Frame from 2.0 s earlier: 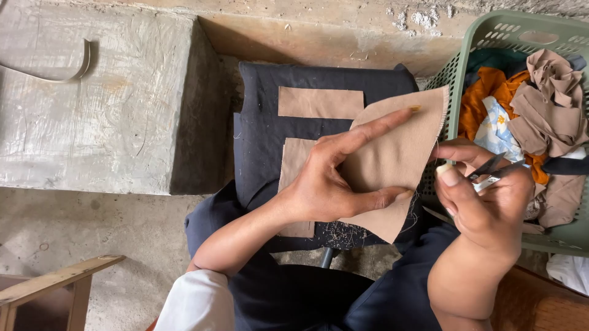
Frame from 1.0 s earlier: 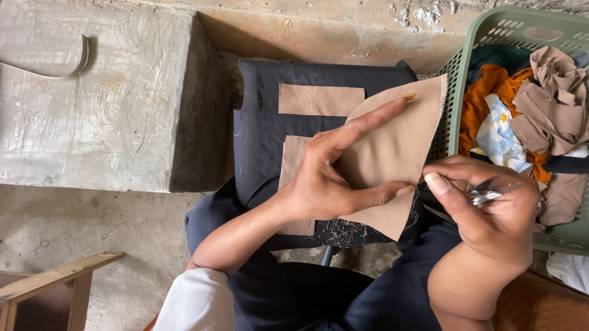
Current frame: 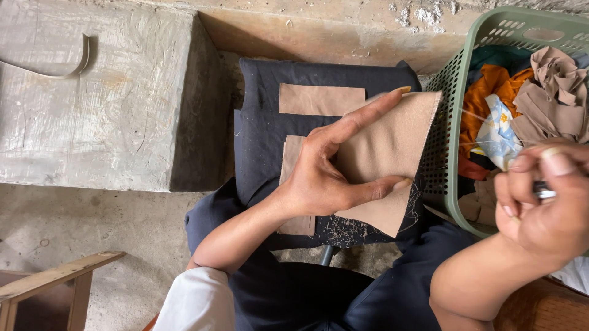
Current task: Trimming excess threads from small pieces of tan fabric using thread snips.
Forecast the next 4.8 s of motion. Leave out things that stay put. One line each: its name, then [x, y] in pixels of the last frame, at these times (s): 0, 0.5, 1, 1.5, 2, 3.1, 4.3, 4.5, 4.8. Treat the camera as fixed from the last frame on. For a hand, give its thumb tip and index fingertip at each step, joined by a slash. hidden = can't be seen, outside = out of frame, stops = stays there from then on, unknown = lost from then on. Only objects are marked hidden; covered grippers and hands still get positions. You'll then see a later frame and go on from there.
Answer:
tan fabric piece with frayed edge: [388, 156] [386, 143] [390, 147] [391, 147] [391, 148] [394, 139] [397, 148] [406, 152] [417, 147]
thread snips: [544, 190] [546, 184] [479, 192] [481, 191] [486, 190] [477, 189] [537, 177] [556, 159] [524, 172]
left hand: [406, 185]/[392, 94] [402, 178]/[381, 85] [407, 187]/[390, 92] [407, 187]/[391, 90] [409, 191]/[393, 91] [406, 176]/[393, 102] [397, 184]/[399, 118] [401, 194]/[419, 139] [395, 195]/[427, 146]
right hand: [552, 161]/[531, 158] [475, 175]/[476, 175] [428, 180]/[423, 182] [428, 179]/[424, 177] [434, 174]/[427, 182] [429, 174]/[424, 177] [543, 143]/[527, 139] [507, 150]/[515, 104] [461, 154]/[470, 160]

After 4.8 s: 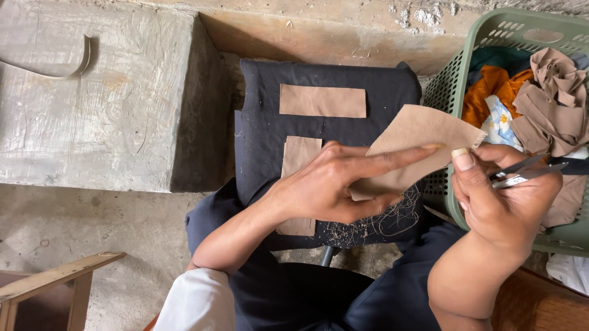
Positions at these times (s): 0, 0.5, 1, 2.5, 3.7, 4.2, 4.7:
tan fabric piece with frayed edge: [416, 147] [387, 170] [380, 168] [392, 139] [393, 164] [383, 160] [383, 163]
thread snips: [523, 172] [482, 181] [466, 181] [478, 146] [492, 180] [480, 187] [481, 189]
left hand: [395, 195]/[426, 146] [397, 166]/[403, 124] [388, 162]/[398, 157] [385, 169]/[376, 70] [406, 188]/[409, 119] [400, 174]/[411, 145] [404, 178]/[408, 142]
right hand: [461, 154]/[469, 160] [424, 174]/[430, 171] [415, 173]/[415, 170] [425, 138]/[437, 145] [438, 167]/[430, 164] [433, 168]/[429, 165] [429, 171]/[428, 169]

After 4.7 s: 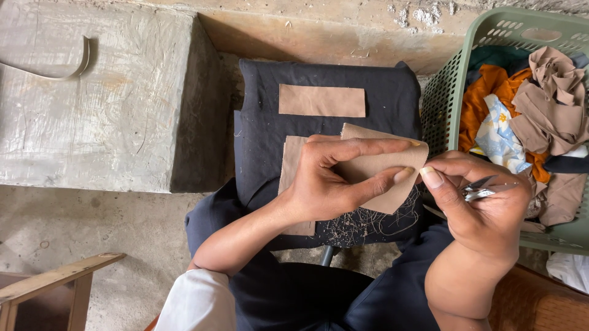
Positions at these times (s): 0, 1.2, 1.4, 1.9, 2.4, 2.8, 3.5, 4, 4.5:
tan fabric piece with frayed edge: [382, 164] [389, 157] [390, 151] [395, 161] [415, 153] [408, 164] [401, 157] [375, 124] [364, 125]
thread snips: [480, 189] [550, 173] [561, 172] [552, 168] [554, 155] [552, 152] [524, 164] [550, 170] [441, 183]
left hand: [403, 179]/[407, 142] [400, 176]/[404, 132] [396, 173]/[399, 121] [388, 192]/[405, 127] [405, 216]/[423, 189] [399, 161]/[393, 77] [403, 156]/[408, 139] [382, 133]/[378, 99] [374, 129]/[349, 59]
right hand: [428, 171]/[427, 169] [491, 150]/[482, 151] [544, 140]/[536, 154] [554, 130]/[533, 145] [521, 145]/[502, 153] [509, 155]/[495, 161] [483, 169]/[470, 173] [492, 152]/[492, 159] [392, 199]/[397, 193]

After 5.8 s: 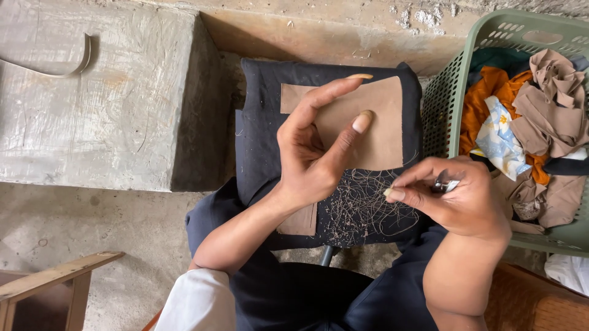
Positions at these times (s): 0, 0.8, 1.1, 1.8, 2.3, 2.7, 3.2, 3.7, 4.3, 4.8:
tan fabric piece with frayed edge: [368, 124] [392, 143] [398, 156] [406, 163] [410, 167] [411, 166] [413, 170] [412, 166] [415, 171] [405, 165]
thread snips: [445, 184] [501, 186] [502, 194] [514, 192] [514, 191] [527, 188] [517, 189] [513, 187] [521, 179] [487, 197]
left hand: [364, 119]/[353, 82] [406, 180]/[399, 114] [409, 190]/[406, 127] [411, 195]/[415, 132] [412, 198]/[418, 139] [414, 196]/[417, 134] [412, 200]/[423, 141] [411, 194]/[422, 136] [410, 199]/[428, 143] [412, 185]/[420, 143]
right hand: [392, 195]/[395, 188] [452, 167]/[443, 156] [447, 171]/[444, 163] [460, 173]/[456, 165] [459, 165]/[456, 170] [473, 159]/[463, 168] [464, 166]/[458, 161] [465, 155]/[454, 164] [474, 162]/[464, 155] [437, 180]/[443, 185]

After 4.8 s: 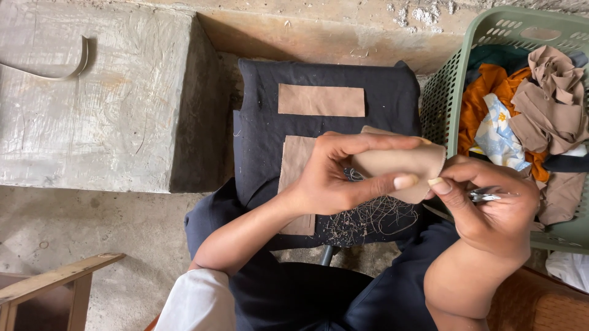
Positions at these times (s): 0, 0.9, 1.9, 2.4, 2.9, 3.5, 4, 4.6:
tan fabric piece with frayed edge: [401, 164] [398, 137] [394, 149] [400, 157] [387, 176] [376, 162] [374, 167] [380, 156]
thread snips: [484, 195] [485, 185] [555, 172] [545, 174] [542, 166] [536, 171] [534, 166] [543, 152]
left hand: [408, 184]/[416, 142] [402, 170]/[385, 99] [390, 172]/[390, 116] [386, 171]/[391, 94] [396, 156]/[411, 151] [391, 141]/[351, 173] [395, 147]/[409, 142] [393, 157]/[393, 162]
right hand: [435, 178]/[440, 184] [438, 154]/[439, 170] [572, 129]/[536, 152] [539, 147]/[516, 156] [532, 149]/[514, 150] [552, 145]/[535, 147] [562, 136]/[550, 138] [497, 143]/[511, 103]

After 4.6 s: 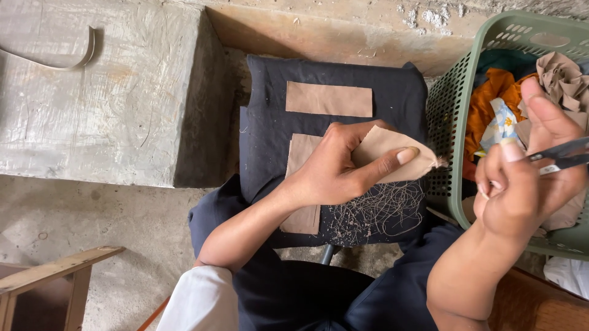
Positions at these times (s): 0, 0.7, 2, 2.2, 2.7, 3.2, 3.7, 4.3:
tan fabric piece with frayed edge: [394, 156] [390, 173] [386, 160] [384, 164] [380, 149] [383, 175] [380, 171] [382, 163]
thread snips: [558, 157] [480, 181] [522, 179] [530, 177] [483, 183] [479, 176] [481, 173] [474, 176]
left hand: [408, 157]/[406, 162] [402, 159]/[407, 156] [404, 146]/[398, 150] [403, 147]/[399, 152] [389, 127]/[386, 129] [407, 167]/[408, 155] [409, 183]/[414, 141] [411, 154]/[418, 148]
right hand: [511, 146]/[528, 107] [432, 170]/[432, 170] [444, 168]/[449, 177] [447, 169]/[450, 176] [435, 184]/[434, 148] [425, 157]/[425, 169] [425, 152]/[434, 179] [415, 160]/[418, 161]

